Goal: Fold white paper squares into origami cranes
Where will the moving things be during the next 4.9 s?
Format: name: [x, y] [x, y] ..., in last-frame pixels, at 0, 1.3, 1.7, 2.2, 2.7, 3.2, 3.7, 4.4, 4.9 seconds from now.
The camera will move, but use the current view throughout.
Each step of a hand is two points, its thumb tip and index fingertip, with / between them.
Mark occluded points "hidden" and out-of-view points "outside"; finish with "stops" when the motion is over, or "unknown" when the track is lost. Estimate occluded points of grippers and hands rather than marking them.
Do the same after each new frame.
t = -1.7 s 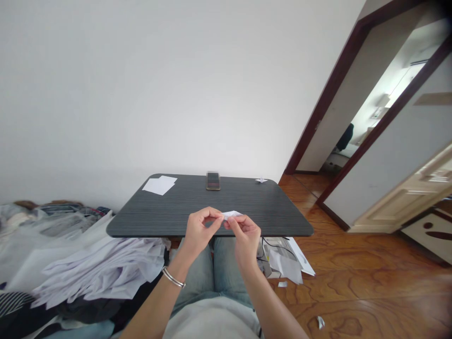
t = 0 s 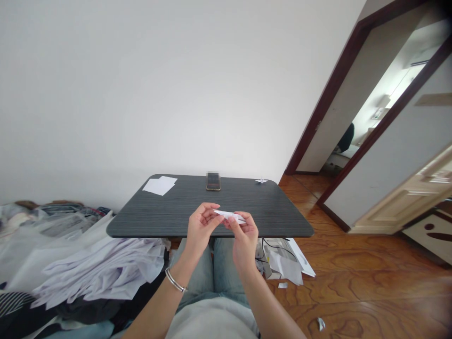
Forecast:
partly folded white origami paper: [230, 216] [222, 221] [223, 221] [222, 221] stops
left hand: [225, 216]/[219, 208] [226, 221]/[226, 221] [228, 223]/[228, 222] [225, 222]/[226, 221] [224, 223]/[226, 223] stops
right hand: [231, 217]/[234, 215] [233, 216]/[231, 220] [236, 214]/[234, 224] [232, 220]/[231, 220] [232, 220]/[232, 222] [230, 221]/[231, 224] [229, 221]/[229, 224] stops

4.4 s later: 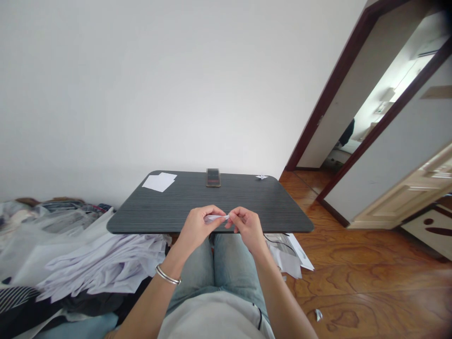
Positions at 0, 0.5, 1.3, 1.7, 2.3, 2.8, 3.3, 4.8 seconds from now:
left hand: [224, 217]/[226, 219] [227, 218]/[225, 220] [227, 214]/[225, 220] [229, 216]/[226, 222] [228, 214]/[225, 220] [228, 215]/[226, 222] [229, 217]/[226, 224] [226, 215]/[227, 207]

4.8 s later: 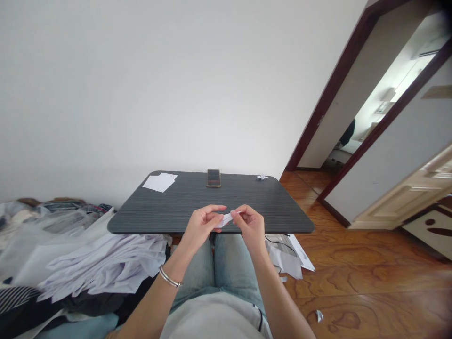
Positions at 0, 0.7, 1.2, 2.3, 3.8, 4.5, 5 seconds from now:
left hand: [227, 216]/[227, 208] [225, 216]/[227, 207] [228, 216]/[227, 219] [226, 228]/[234, 221] [229, 220]/[230, 217] [228, 223]/[229, 219] [225, 223]/[228, 219]
right hand: [232, 212]/[233, 216] [235, 210]/[235, 211] [235, 212]/[234, 209] [238, 212]/[237, 210] [241, 213]/[236, 213] [239, 219]/[241, 218] [238, 217]/[238, 219]

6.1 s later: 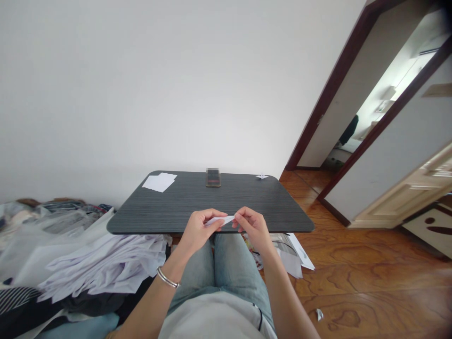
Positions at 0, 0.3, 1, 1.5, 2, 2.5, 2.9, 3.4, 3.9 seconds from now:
left hand: [225, 220]/[228, 217] [223, 218]/[227, 215] [223, 219]/[227, 207] [221, 216]/[225, 206] [226, 220]/[229, 213] [229, 219]/[230, 213] [230, 221]/[230, 215] [228, 224]/[230, 219] [226, 218]/[225, 215]
right hand: [235, 215]/[235, 222] [235, 212]/[236, 215] [235, 211]/[235, 224] [240, 208]/[233, 223] [233, 211]/[231, 220] [239, 209]/[234, 213] [241, 208]/[237, 206] [240, 211]/[238, 215] [239, 209]/[236, 208]

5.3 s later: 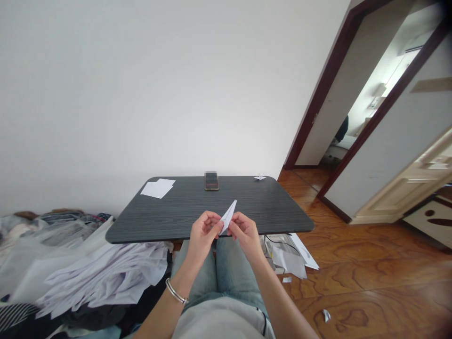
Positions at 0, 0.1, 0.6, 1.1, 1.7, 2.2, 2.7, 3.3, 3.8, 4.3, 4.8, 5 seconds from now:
partly folded white origami paper: [227, 218] [227, 219] [225, 218] [224, 218] [224, 220] [223, 221] [224, 222] [225, 226] stops
right hand: [228, 221]/[228, 225] [228, 220]/[228, 226] [227, 222]/[227, 226] [223, 222]/[226, 225] [225, 222]/[226, 228] [225, 220]/[226, 225] [226, 220]/[225, 224] [228, 216]/[226, 220] [229, 216]/[226, 221] [229, 216]/[223, 216] [230, 216]/[225, 219] [229, 214]/[226, 219]

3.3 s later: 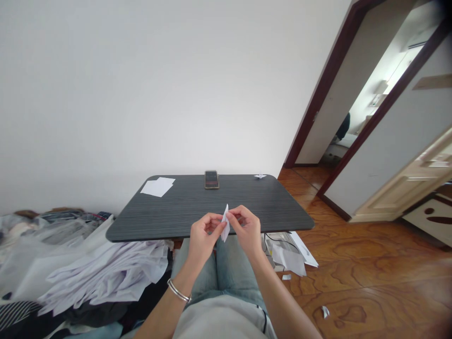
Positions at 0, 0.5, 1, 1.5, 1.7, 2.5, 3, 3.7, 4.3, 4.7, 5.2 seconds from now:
partly folded white origami paper: [225, 224] [225, 225] [224, 224] [224, 227] [224, 227] [225, 228] [226, 228] [225, 234] [224, 235] [225, 239] [228, 240]
left hand: [227, 223]/[224, 221] [228, 221]/[224, 223] [225, 221]/[224, 226] [227, 222]/[224, 225] [228, 221]/[223, 226] [230, 221]/[224, 226] [231, 222]/[225, 227] [233, 228]/[225, 231] [232, 231]/[225, 233] [233, 235]/[226, 237] [234, 238]/[229, 239]
right hand: [228, 214]/[226, 218] [229, 214]/[226, 219] [230, 214]/[224, 214] [231, 214]/[226, 217] [230, 213]/[227, 217] [232, 211]/[229, 215] [238, 206]/[233, 211] [233, 216]/[233, 218] [236, 223]/[235, 220] [239, 226]/[240, 228] [242, 227]/[244, 232]

